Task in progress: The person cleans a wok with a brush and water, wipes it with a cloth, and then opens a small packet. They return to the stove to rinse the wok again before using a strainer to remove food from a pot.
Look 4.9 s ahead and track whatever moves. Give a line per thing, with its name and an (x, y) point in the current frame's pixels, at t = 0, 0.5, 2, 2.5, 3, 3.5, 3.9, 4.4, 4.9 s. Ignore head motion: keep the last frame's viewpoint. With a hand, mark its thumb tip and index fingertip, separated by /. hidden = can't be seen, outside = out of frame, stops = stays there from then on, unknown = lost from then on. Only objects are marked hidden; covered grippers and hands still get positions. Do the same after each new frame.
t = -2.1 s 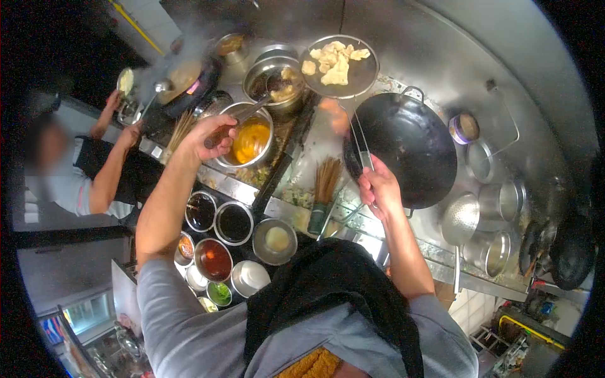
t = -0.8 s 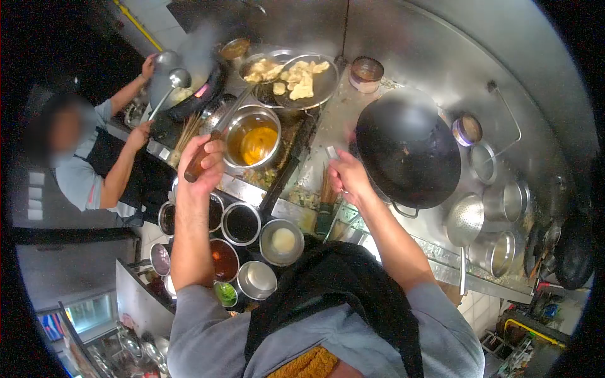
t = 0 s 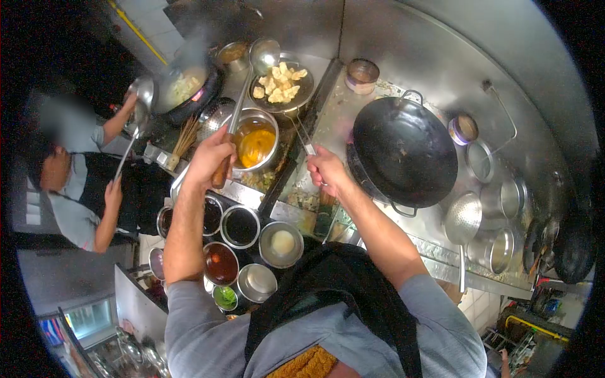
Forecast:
steel ladle with wooden handle: (242, 99) (228, 105) (253, 127) (231, 110) (240, 106) (238, 105) (229, 107) (231, 103) (244, 93)
wire mesh strainer: (283, 88) (300, 84) (336, 80) (308, 84) (288, 85) (290, 85) (294, 85) (315, 71) (334, 80)
pale fried food pieces: (280, 83) (295, 79) (330, 75) (304, 78) (282, 80) (285, 80) (290, 79) (309, 65) (329, 72)
left hand: (233, 143)/(233, 122) (225, 157)/(219, 132) (229, 144)/(233, 146) (206, 135)/(222, 131) (237, 150)/(239, 132) (233, 157)/(227, 130) (227, 158)/(221, 134) (205, 146)/(208, 122) (209, 97)/(226, 91)
right hand: (309, 156)/(310, 145) (332, 164)/(335, 149) (362, 168)/(358, 156) (336, 166)/(340, 153) (317, 162)/(319, 150) (325, 168)/(320, 155) (332, 172)/(327, 159) (350, 174)/(346, 158) (361, 190)/(360, 173)

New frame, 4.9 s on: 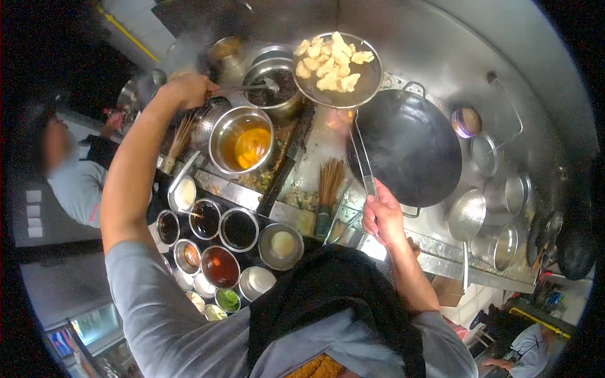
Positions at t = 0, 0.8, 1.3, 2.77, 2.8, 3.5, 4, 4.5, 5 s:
steel ladle with wooden handle: (236, 89) (222, 81) (217, 111) (266, 87) (269, 87) (272, 83) (263, 122) (335, 227) outside
wire mesh strainer: (337, 72) (353, 75) (345, 69) (345, 70) (347, 70) (342, 70) (346, 69) (357, 98) (366, 329)
pale fried food pieces: (332, 63) (335, 67) (338, 63) (304, 69) (304, 69) (302, 67) (305, 62) (320, 77) (340, 295)
left hand: (198, 95)/(217, 87) (184, 81)/(194, 78) (173, 124)/(180, 127) (234, 135)/(243, 134) (241, 137)/(248, 135) (269, 176)/(251, 142) (269, 183)/(264, 165) (316, 273)/(331, 258) outside
right hand: (370, 194)/(367, 174) (379, 205)/(375, 183) (378, 197)/(374, 176) (358, 177)/(352, 162) (357, 177)/(351, 161) (360, 176)/(356, 158) (369, 188)/(362, 163) (425, 229)/(413, 206) (463, 329)/(452, 314)

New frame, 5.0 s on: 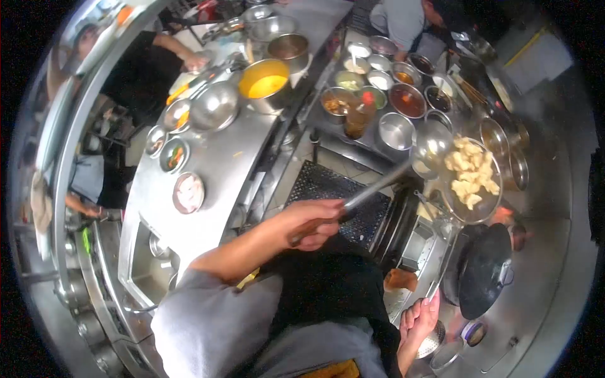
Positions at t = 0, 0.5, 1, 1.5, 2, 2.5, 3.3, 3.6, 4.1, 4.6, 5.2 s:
steel ladle with wooden handle: (383, 183) (168, 158) (172, 142) (172, 143) (228, 145) (467, 209) (550, 213) (512, 313) (447, 372) (485, 345) (512, 236)
wire mesh strainer: (470, 181) (290, 98) (224, 101) (210, 86) (300, 77) (488, 204) (528, 178) stops
pale fried food pieces: (471, 172) (279, 93) (222, 100) (217, 114) (217, 114) (217, 114) hidden hidden hidden hidden hidden
left hand: (336, 208)/(353, 206) (167, 219)/(172, 199) (179, 192)/(175, 176) (176, 199)/(169, 181) (215, 238)/(217, 216) (409, 241)/(420, 230) (523, 208)/(526, 208) (493, 301)/(496, 305) (445, 376)/(445, 375) (487, 335)/(484, 339) (486, 228)/(494, 225)
right hand: (429, 296)/(436, 282) (304, 221)/(305, 201) (246, 150)/(249, 136) (235, 117)/(234, 110) (331, 232)/(332, 208) (440, 280)/(446, 268) (497, 183)/(495, 179) (442, 283)/(446, 276) (334, 351)/(337, 350) (372, 346)/(375, 343) (386, 310)/(391, 310)

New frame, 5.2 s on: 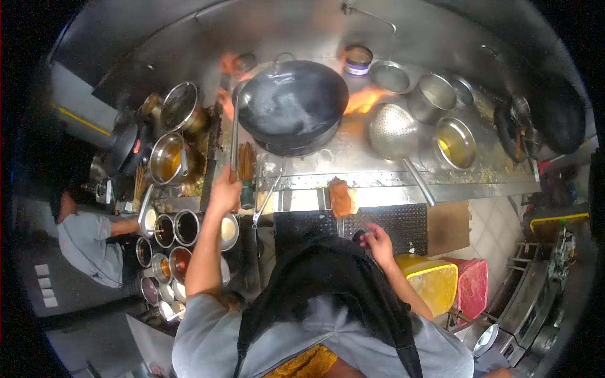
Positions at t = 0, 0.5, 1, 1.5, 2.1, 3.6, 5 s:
steel ladle with wooden handle: (234, 132) (437, 157) (454, 159) stops
black two-handled wok: (292, 102) (292, 102) (292, 102) (292, 102) (291, 103) (311, 113) (289, 104)
bamboo wok brush: (247, 174) (247, 174) (247, 174) (228, 163) (284, 94) (283, 83) (251, 71)
orange cloth: (339, 198) (339, 198) (338, 196) (348, 185) (296, 156) (320, 166) (294, 160)
left hand: (241, 179)/(235, 163) (426, 179)/(432, 163) (299, 180)/(295, 177) (240, 180)/(227, 176) (279, 109)/(277, 101) (272, 86)/(277, 77) (244, 93)/(243, 80)
right hand: (367, 231)/(366, 221) (407, 233)/(408, 224) (342, 200)/(346, 187) (353, 172)/(342, 171) (296, 139)/(296, 140) (339, 148)/(327, 147) (293, 145)/(289, 146)

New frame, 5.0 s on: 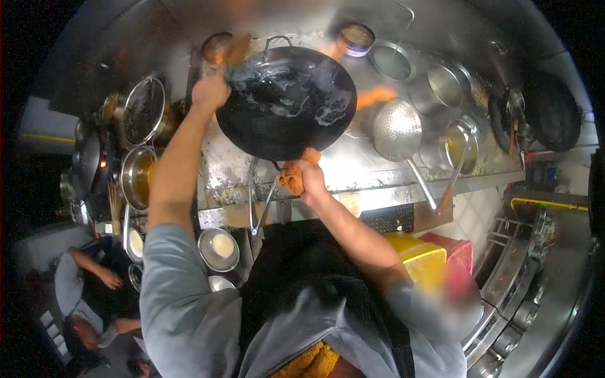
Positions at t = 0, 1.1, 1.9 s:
bamboo wok brush: (233, 59) (224, 48) (210, 167)
orange cloth: (296, 173) (294, 172) (340, 201)
left hand: (228, 92)/(225, 73) (229, 87)/(225, 68) (238, 189)/(217, 179)
right hand: (297, 160)/(291, 160) (294, 159)/(291, 157) (333, 195)/(335, 185)

